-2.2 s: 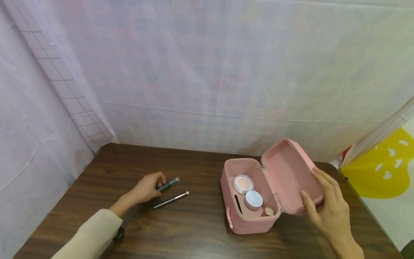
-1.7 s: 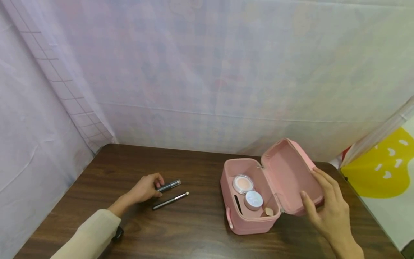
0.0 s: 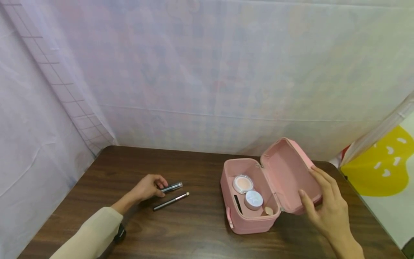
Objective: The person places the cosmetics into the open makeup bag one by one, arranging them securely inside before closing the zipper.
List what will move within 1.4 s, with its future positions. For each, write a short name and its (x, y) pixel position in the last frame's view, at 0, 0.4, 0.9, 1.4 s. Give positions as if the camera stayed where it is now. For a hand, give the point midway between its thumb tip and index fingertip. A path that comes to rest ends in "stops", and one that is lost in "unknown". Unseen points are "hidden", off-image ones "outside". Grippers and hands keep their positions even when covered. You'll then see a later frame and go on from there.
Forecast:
dark cosmetic tube with clear cap: (171, 188) (174, 188) (183, 184) hidden
left hand: (173, 189) (176, 189) (184, 184) unknown

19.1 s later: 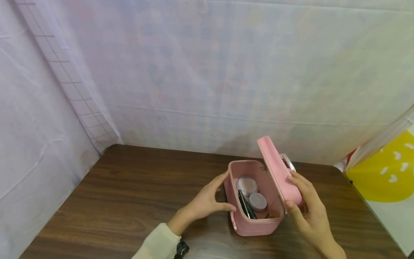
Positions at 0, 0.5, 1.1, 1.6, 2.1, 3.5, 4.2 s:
left hand: (236, 186) (236, 188) (237, 189) (240, 187) (261, 207) stops
right hand: (292, 187) (264, 200) (253, 206) (266, 200) (295, 182) (287, 216) (293, 215)

